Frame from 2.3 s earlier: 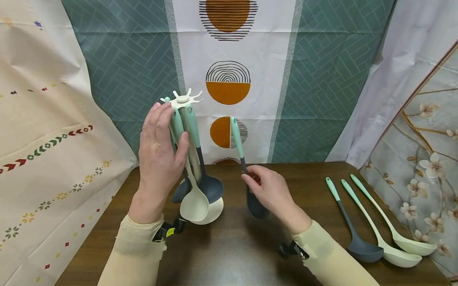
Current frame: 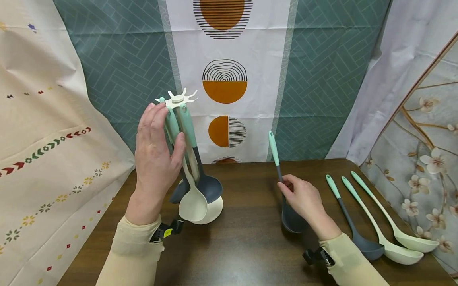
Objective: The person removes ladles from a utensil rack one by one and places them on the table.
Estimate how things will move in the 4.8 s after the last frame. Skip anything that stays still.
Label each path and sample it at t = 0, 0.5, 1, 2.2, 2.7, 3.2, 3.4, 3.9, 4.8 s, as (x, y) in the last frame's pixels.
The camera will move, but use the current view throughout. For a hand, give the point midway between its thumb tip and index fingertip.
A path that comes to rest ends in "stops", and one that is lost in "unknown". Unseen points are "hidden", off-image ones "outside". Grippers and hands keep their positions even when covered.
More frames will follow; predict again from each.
dark ladle with mint handle: (281, 181) (285, 183) (293, 187) (314, 200) (318, 203) (319, 203) (319, 204) (319, 206) (320, 208)
right hand: (278, 184) (284, 184) (291, 188) (312, 201) (318, 207) (318, 207) (317, 208) (318, 211) (319, 214)

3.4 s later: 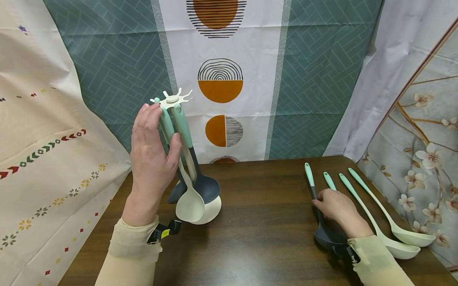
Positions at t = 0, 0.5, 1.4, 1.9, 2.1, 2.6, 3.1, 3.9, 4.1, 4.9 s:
right hand: (315, 206) (315, 208) (317, 212) (318, 208) (314, 201) (296, 191) (274, 188) (249, 182) (243, 180) (215, 168)

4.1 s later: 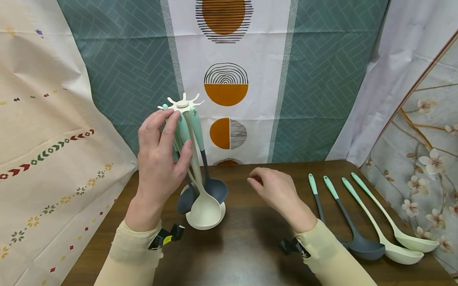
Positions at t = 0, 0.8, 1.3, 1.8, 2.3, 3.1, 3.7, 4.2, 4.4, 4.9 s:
left hand: (181, 126) (187, 128) (192, 128) (179, 124) (173, 126) (173, 130) stops
right hand: (248, 181) (220, 169) (209, 165) (204, 165) (203, 164) (201, 165) (202, 165) (205, 165) (207, 166) (208, 167)

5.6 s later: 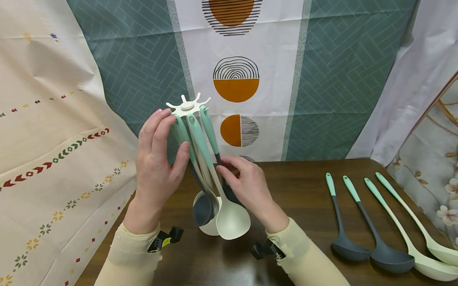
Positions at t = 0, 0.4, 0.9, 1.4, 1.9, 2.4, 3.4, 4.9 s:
dark ladle with mint handle: (218, 158) (219, 158) (221, 156) (225, 156) (229, 156) (241, 156) (258, 163) (283, 180)
right hand: (216, 166) (216, 165) (217, 163) (220, 161) (226, 159) (237, 160) (253, 164) (279, 175)

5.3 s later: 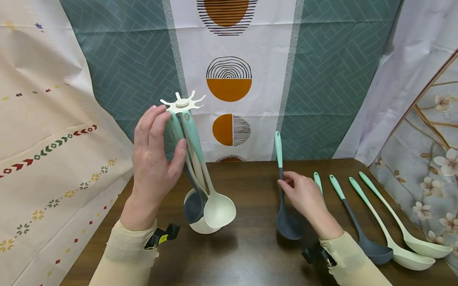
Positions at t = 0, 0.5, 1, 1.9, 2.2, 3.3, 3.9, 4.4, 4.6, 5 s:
dark ladle with mint handle: (282, 184) (287, 191) (289, 198) (292, 206) (294, 208) (297, 214) (296, 215) (296, 216) (299, 222) (299, 222)
right hand: (279, 179) (283, 187) (287, 191) (296, 195) (298, 196) (301, 207) (300, 208) (299, 208) (300, 205) (299, 196)

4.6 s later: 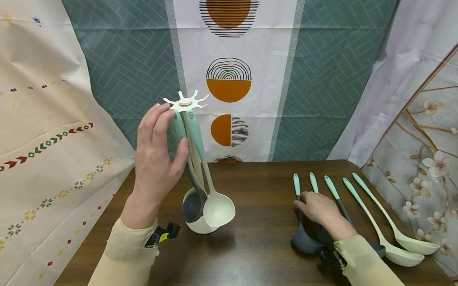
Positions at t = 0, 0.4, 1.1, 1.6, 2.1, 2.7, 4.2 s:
right hand: (297, 204) (296, 195) (289, 187) (275, 182) (255, 179) (234, 180) (204, 178)

